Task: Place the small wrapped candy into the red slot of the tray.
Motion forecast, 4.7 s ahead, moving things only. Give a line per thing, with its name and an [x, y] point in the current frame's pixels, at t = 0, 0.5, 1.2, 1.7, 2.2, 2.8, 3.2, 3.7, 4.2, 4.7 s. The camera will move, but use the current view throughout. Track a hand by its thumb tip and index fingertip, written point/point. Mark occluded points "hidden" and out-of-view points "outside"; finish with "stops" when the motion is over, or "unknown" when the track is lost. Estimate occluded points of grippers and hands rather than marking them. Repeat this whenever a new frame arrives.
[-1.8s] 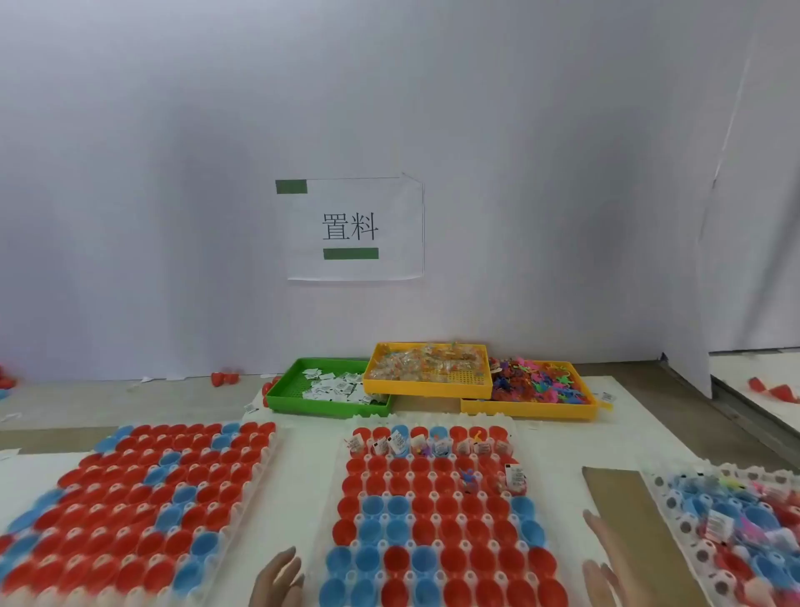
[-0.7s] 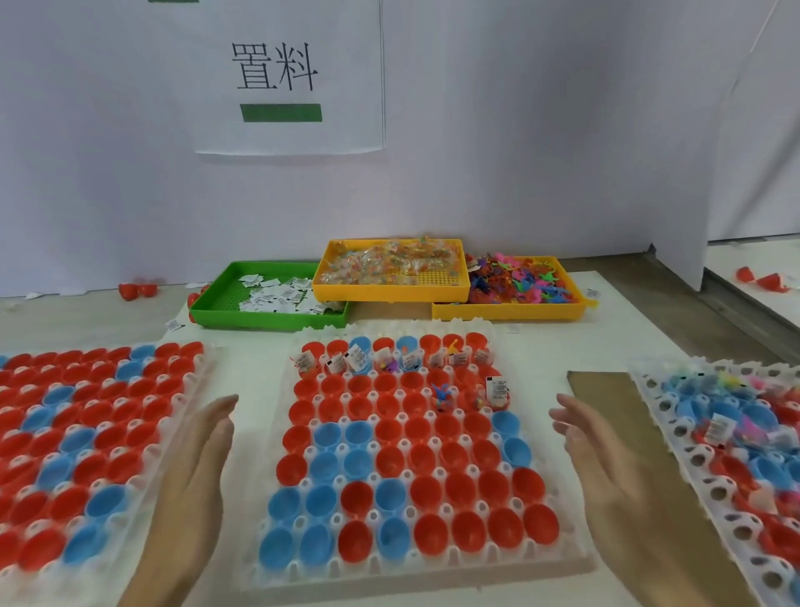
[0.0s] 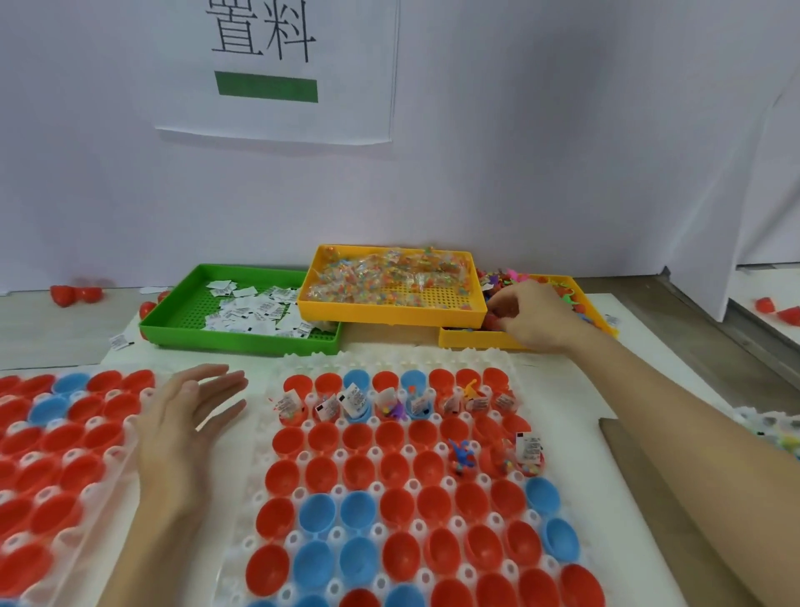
small wrapped candy: hidden hidden hidden hidden hidden hidden hidden [414, 284] [430, 336] [427, 456]
small red plastic toy: hidden hidden [455, 396] [431, 452] [428, 453] stops
left hand: [192, 385]/[221, 367] [194, 385]/[226, 371] [240, 406]/[271, 394] [233, 406]/[268, 400] stops
right hand: [498, 319]/[483, 310] [491, 319]/[486, 316] [457, 397]/[446, 388] [433, 425]/[409, 442] [435, 428]/[404, 438] [445, 294]/[430, 279] [407, 299]/[411, 290] [414, 282]/[420, 282] [425, 321]/[424, 324] [417, 452]/[419, 465]

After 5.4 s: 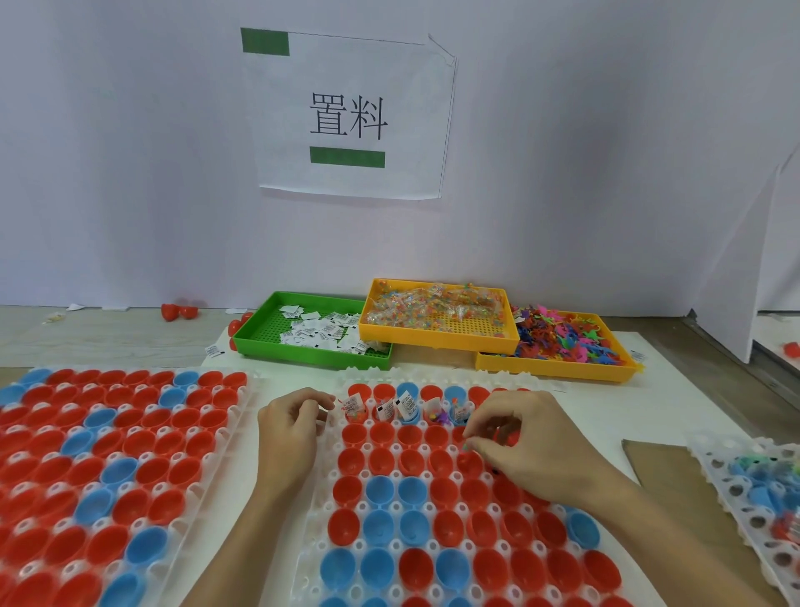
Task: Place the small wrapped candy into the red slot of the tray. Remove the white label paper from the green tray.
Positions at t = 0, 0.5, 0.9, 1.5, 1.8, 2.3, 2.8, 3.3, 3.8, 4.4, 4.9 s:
left hand: [308, 403]/[339, 406] [308, 403]/[340, 407] [309, 404]/[339, 406] [310, 403]/[341, 404] [310, 408]/[338, 408] [307, 406]/[334, 404] [334, 326]/[334, 322] [329, 344]/[331, 337] [318, 324]/[330, 314] [331, 347]/[323, 340] [321, 317]/[324, 318]
right hand: [467, 440]/[462, 443] [474, 448]/[455, 451] [468, 452]/[454, 457] [452, 449]/[448, 443] [558, 395]/[543, 380] [582, 391]/[557, 391] [591, 395]/[565, 396] stops

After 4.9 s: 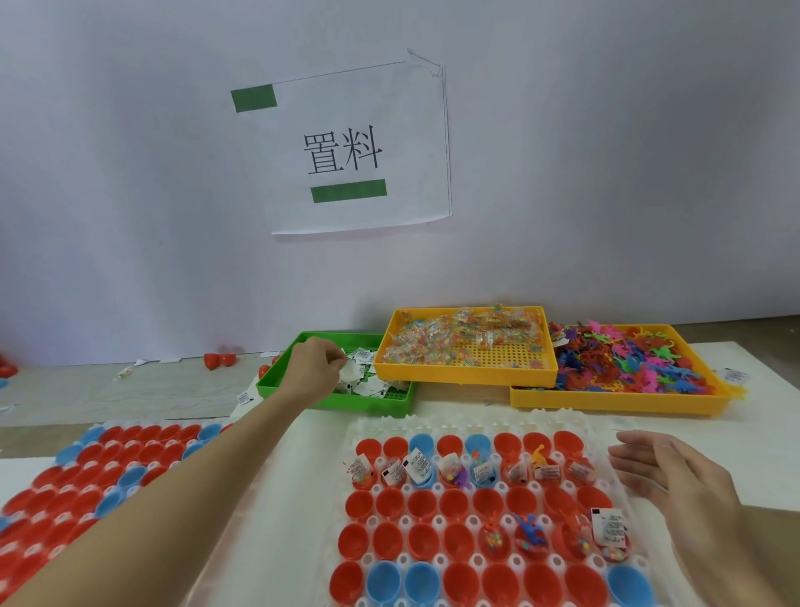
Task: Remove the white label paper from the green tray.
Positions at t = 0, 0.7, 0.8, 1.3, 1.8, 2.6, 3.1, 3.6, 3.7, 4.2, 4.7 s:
white label paper: hidden hidden hidden hidden [322, 350] [477, 509] [521, 515] [521, 518] [520, 518] [515, 524] [526, 523]
left hand: [337, 358]/[342, 358] [343, 384]/[342, 377] [342, 382]/[344, 380] [335, 354]/[336, 371] [333, 351]/[338, 354] [480, 518]/[489, 526] [537, 512]/[544, 522] [521, 522]/[537, 503] [517, 511]/[534, 503] [533, 507]/[538, 505] [549, 526]/[542, 493]

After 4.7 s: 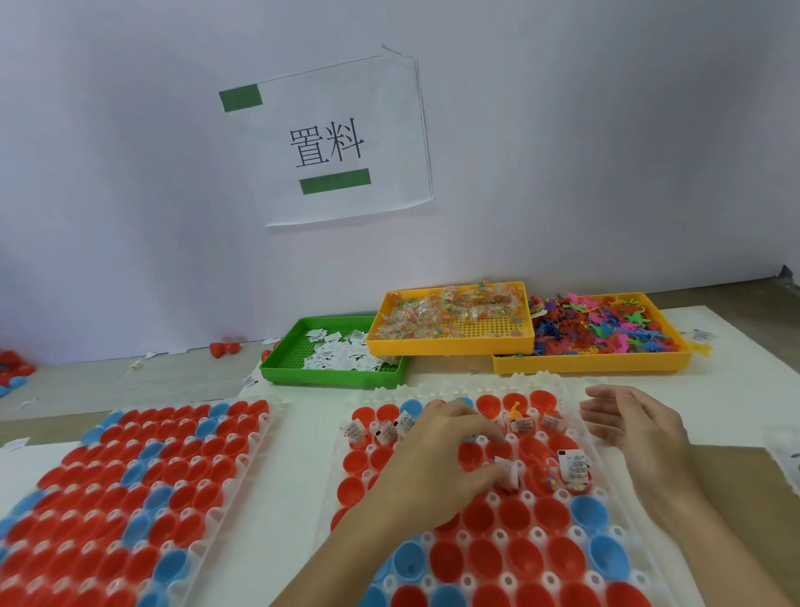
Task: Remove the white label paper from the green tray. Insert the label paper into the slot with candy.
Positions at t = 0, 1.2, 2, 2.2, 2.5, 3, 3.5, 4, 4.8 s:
white label paper: hidden [360, 336] [543, 444] [547, 459] [547, 464] [541, 463] [529, 467] [534, 467] [544, 469]
left hand: [516, 464]/[511, 438] [359, 336]/[352, 339] [542, 431]/[551, 435] [546, 446]/[557, 451] [549, 453]/[554, 448] [550, 470]/[548, 438] [551, 462]/[548, 448] [553, 458]/[546, 451] [550, 442]/[560, 442]
right hand: [621, 393]/[589, 396] [619, 393]/[585, 396] [613, 389]/[582, 394] [584, 391]/[569, 390] [548, 447]/[546, 440] [534, 453]/[548, 457] [533, 458]/[543, 465] [534, 462]/[535, 468] [553, 430]/[542, 426]

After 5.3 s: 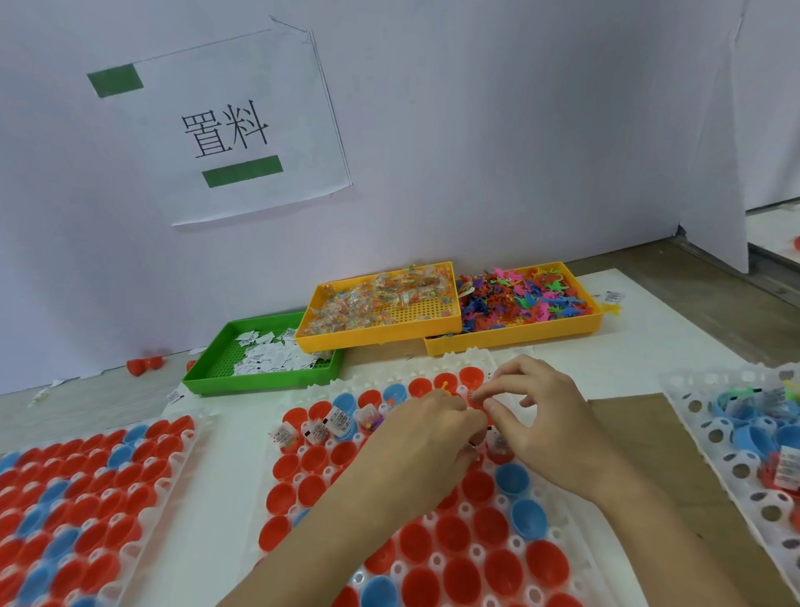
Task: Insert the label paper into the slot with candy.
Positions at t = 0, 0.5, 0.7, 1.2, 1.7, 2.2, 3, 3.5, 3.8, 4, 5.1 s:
left hand: [486, 435]/[490, 425] [483, 442]/[486, 430] [483, 443]/[485, 425] [474, 436]/[477, 430] [480, 439]/[477, 433] [480, 449]/[483, 430] [481, 442]/[483, 437] [483, 442]/[485, 436] [479, 427]/[478, 422] [411, 384]/[407, 393] [268, 325]/[262, 331]
right hand: [482, 401]/[467, 398] [481, 402]/[466, 398] [484, 403]/[473, 401] [482, 465]/[474, 430] [486, 434]/[482, 429] [483, 427]/[482, 417] [483, 422]/[480, 417] [482, 421]/[479, 418] [483, 416]/[479, 415] [489, 404]/[483, 405] [521, 385]/[498, 378]

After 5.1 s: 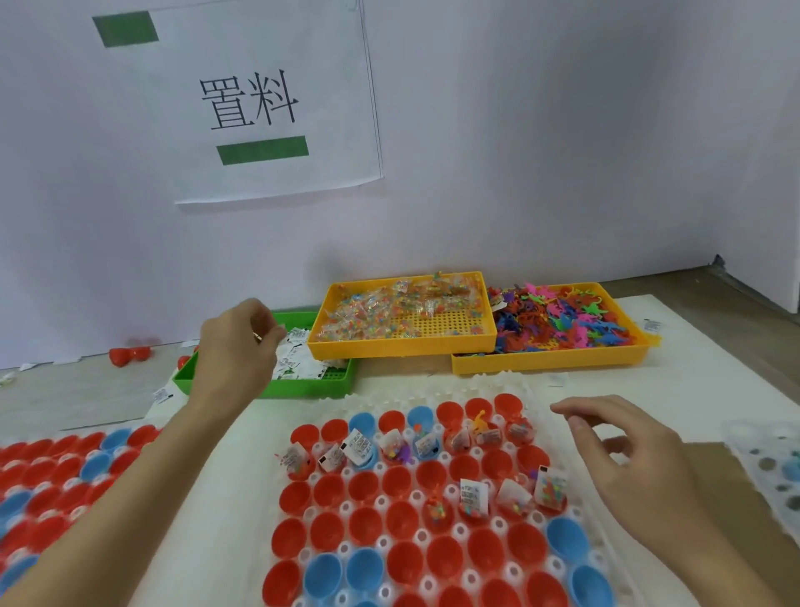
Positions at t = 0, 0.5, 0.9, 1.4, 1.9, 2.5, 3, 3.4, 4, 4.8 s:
white label paper: hidden [431, 481] [435, 492] [433, 500] [437, 505] [402, 458] [393, 464] [390, 464] [427, 493] [434, 506]
left hand: [280, 327]/[274, 334] [436, 478]/[448, 492] [443, 496]/[456, 505] [433, 484]/[456, 492] [447, 488]/[456, 489] [398, 459]/[404, 454] [303, 456]/[311, 453] [401, 450]/[386, 441] [431, 477]/[426, 486] [419, 479]/[429, 489]
right hand: [571, 423]/[550, 415] [583, 421]/[560, 412] [576, 421]/[559, 413] [576, 417]/[561, 408] [575, 413]/[563, 408] [596, 412]/[570, 400] [607, 411]/[580, 406] [607, 412]/[580, 408] [603, 413]/[578, 409] [599, 411]/[573, 407]

